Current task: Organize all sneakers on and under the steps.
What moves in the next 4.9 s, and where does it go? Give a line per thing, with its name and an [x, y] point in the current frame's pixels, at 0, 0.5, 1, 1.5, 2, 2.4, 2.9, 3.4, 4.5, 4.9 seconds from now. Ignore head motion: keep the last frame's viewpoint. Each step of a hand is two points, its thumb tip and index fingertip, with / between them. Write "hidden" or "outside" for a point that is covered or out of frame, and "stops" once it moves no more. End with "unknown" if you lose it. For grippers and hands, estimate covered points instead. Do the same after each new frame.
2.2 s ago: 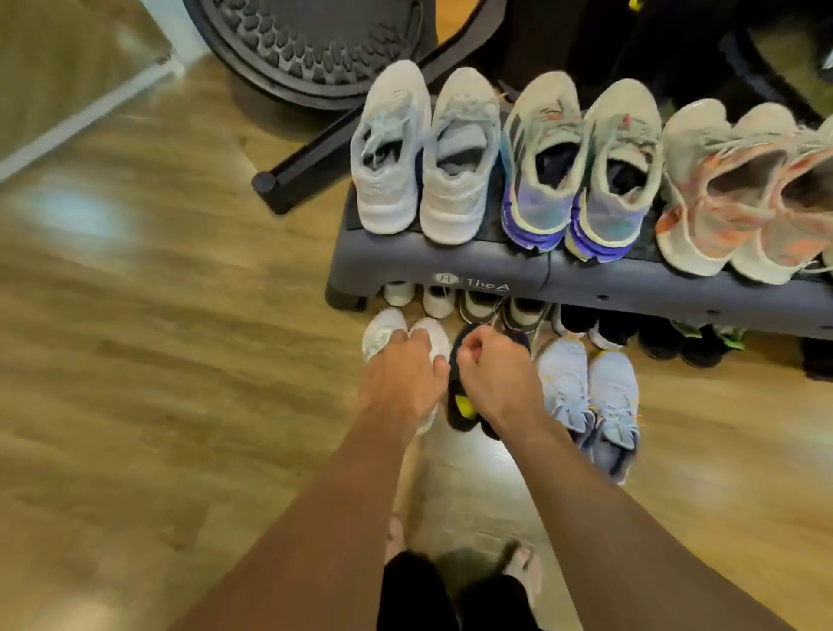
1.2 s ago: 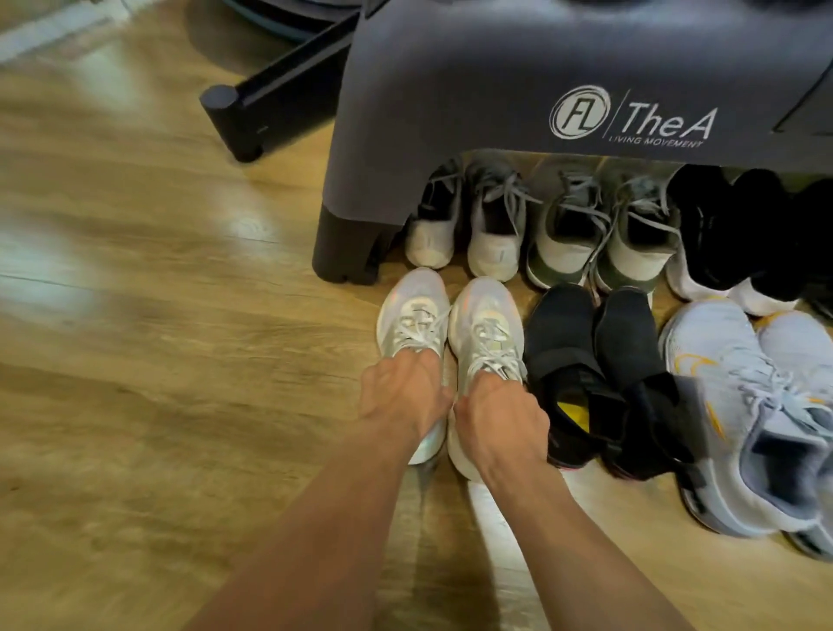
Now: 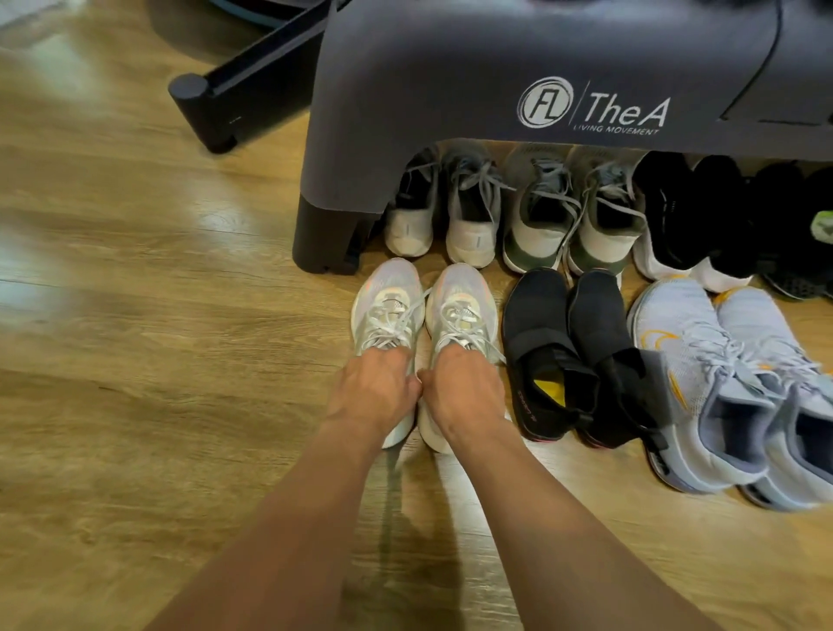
black slip-on shoe with yellow insole: [608, 359] [598, 343] [589, 352] [591, 352] [589, 319] stops
pale blue sneaker with orange accents: [696, 384] [696, 384] [696, 384] [696, 384] [696, 384] [680, 374] [677, 377] [676, 381] [667, 408] [667, 408]
pale blue sneaker with orange accents: [781, 397] [781, 397] [781, 397] [781, 397] [781, 397] [765, 392] [759, 390] [749, 395] [755, 409] [755, 409]
black sneaker with lime collar: [791, 237] [791, 237] [791, 237] [791, 237] [791, 237] [791, 237] [791, 237] [791, 237] [822, 216] [824, 218]
left hand: [411, 365]/[400, 368] [590, 376]/[571, 380] [584, 406]/[577, 392] [576, 407]/[575, 389] [766, 395]/[719, 373] [742, 398]/[730, 358] [756, 390]/[742, 377] [798, 389]/[754, 363] outside outside
right hand: [438, 362]/[446, 356] [610, 375]/[617, 370] [612, 399]/[613, 389] [611, 388]/[609, 381] [785, 384]/[774, 388] [825, 395]/[821, 415] [812, 409]/[828, 414] [814, 389]/[804, 419] outside outside

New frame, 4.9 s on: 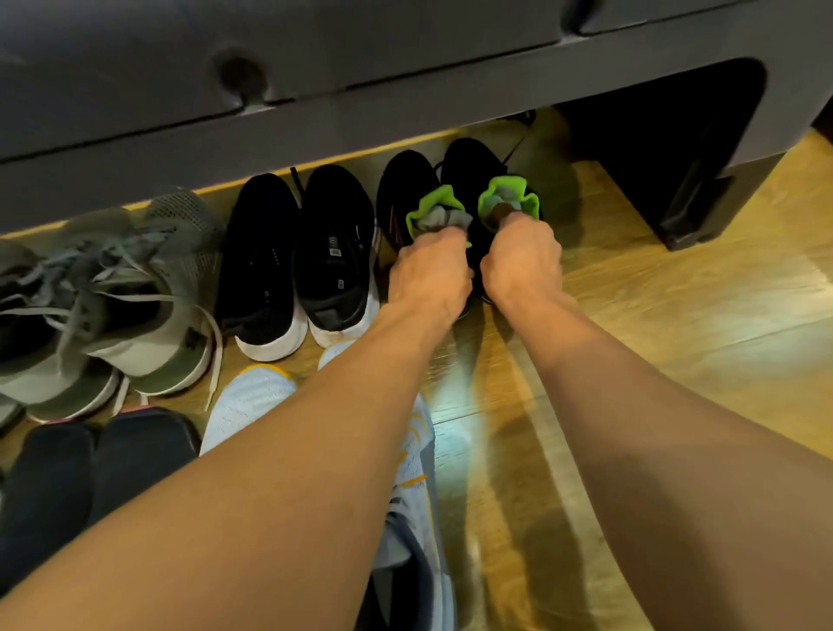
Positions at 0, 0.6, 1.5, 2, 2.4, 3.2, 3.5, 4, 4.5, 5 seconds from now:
black sneaker with lime collar: [423, 219] [422, 235] [422, 235] [422, 235] [422, 235] [422, 235] [422, 235] [422, 235] [422, 235] hidden
black sneaker with lime collar: [492, 206] [510, 221] [510, 221] [510, 221] [510, 221] [510, 221] [510, 221] [510, 221] hidden hidden
left hand: [465, 266]/[457, 241] [430, 235]/[411, 254] [289, 320]/[280, 298] [295, 314]/[292, 290] [285, 308]/[270, 299] [22, 375]/[9, 350] [44, 365]/[42, 342] [36, 361]/[44, 338] outside outside
right hand: [500, 248]/[500, 230] [430, 213]/[445, 202] [337, 313]/[335, 282] [341, 305]/[338, 279] [302, 301]/[314, 258] [80, 368]/[106, 336] [115, 354]/[133, 327] [124, 351]/[135, 327] outside/[7, 320] outside

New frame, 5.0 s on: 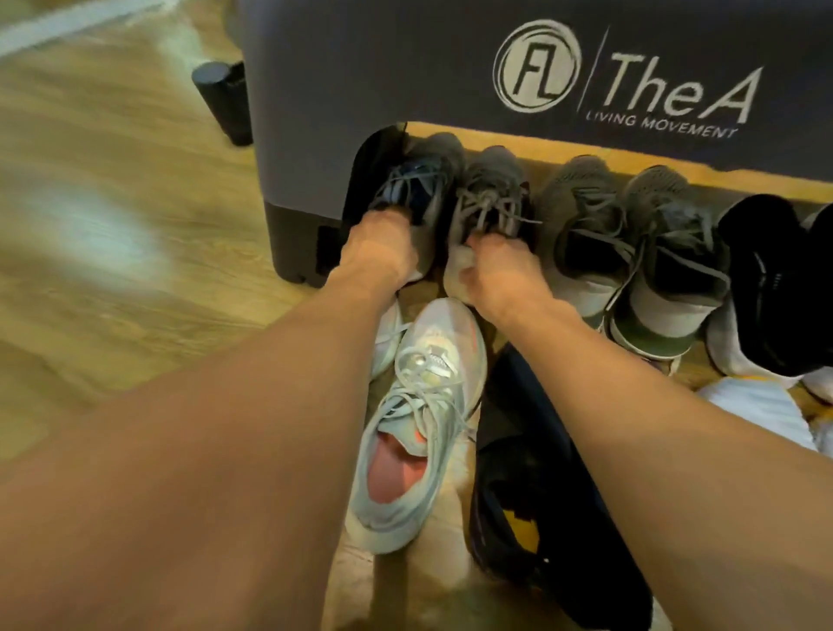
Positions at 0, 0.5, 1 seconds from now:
left hand: [398, 242]/[387, 226] [402, 243]/[395, 224] [416, 239]/[405, 228]

